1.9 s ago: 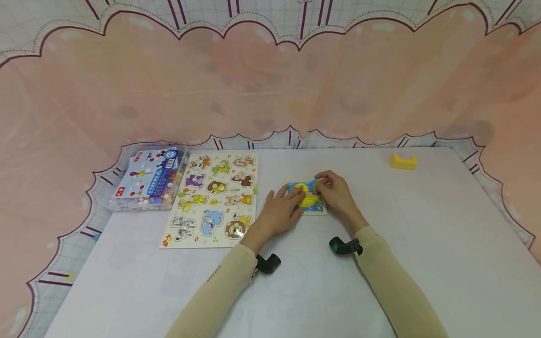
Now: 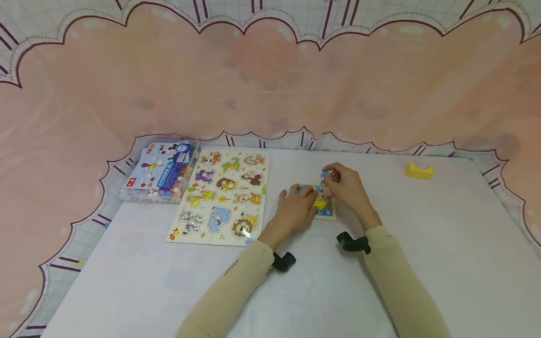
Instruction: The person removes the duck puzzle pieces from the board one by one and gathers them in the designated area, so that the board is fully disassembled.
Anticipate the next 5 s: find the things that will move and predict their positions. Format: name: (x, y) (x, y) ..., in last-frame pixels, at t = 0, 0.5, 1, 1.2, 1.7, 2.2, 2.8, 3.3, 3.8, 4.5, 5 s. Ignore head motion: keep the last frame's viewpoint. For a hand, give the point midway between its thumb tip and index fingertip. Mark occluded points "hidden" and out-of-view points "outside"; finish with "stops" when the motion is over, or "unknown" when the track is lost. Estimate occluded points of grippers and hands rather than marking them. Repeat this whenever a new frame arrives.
blue and green corner puzzle piece: (325, 176) (337, 180) (353, 181) (358, 182) (371, 185) (383, 188) (386, 189) stops
left hand: (312, 200) (312, 201) (312, 202) (312, 202) (311, 203) (307, 201) (303, 201) stops
right hand: (319, 175) (331, 178) (348, 177) (354, 178) (368, 180) (380, 184) (384, 185) (384, 185) (372, 179) (343, 181) (323, 190)

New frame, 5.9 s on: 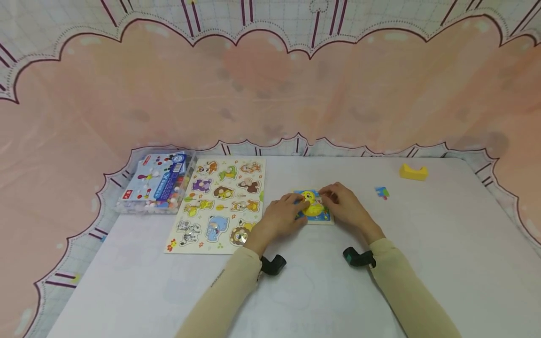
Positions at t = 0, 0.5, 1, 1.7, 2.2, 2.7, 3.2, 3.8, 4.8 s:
duck head puzzle piece: (310, 195) (309, 195) (313, 195) (331, 189) (344, 188) (360, 187) (367, 189) stops
right hand: (315, 196) (311, 195) (316, 193) (335, 186) (347, 185) (363, 184) (370, 186) (372, 191) (372, 193)

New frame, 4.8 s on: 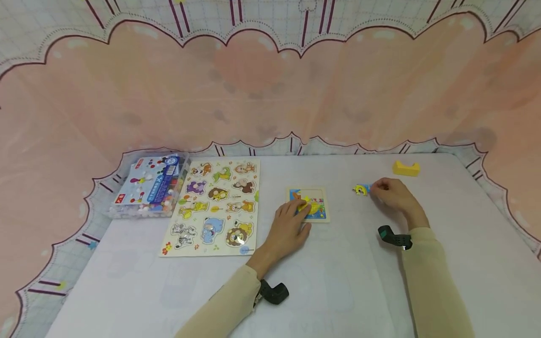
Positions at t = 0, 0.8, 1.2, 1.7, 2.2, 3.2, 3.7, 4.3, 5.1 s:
right hand: (365, 189) (354, 183) (334, 186) (316, 189) (304, 194) (298, 193) (299, 193) (298, 194) (295, 189)

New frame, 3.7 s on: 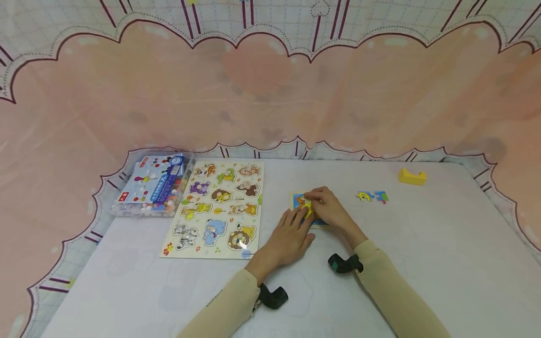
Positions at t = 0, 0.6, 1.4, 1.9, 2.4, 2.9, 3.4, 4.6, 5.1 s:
duck beak corner puzzle piece: (299, 200) (299, 200) (299, 198) (299, 198) (302, 196) (311, 195) (325, 193) (348, 195) (350, 195)
right hand: (303, 198) (302, 198) (300, 194) (296, 195) (299, 194) (308, 191) (321, 189) (346, 194) (349, 194)

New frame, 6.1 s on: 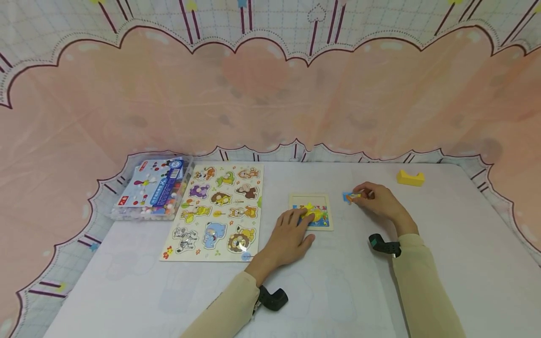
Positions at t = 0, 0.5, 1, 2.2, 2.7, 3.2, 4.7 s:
duck tail puzzle piece: (321, 212) (321, 212) (321, 212) (321, 212) (322, 212) (321, 213) (343, 209)
right hand: (348, 197) (338, 198) (322, 205) (319, 211) (318, 208) (318, 209) (337, 204)

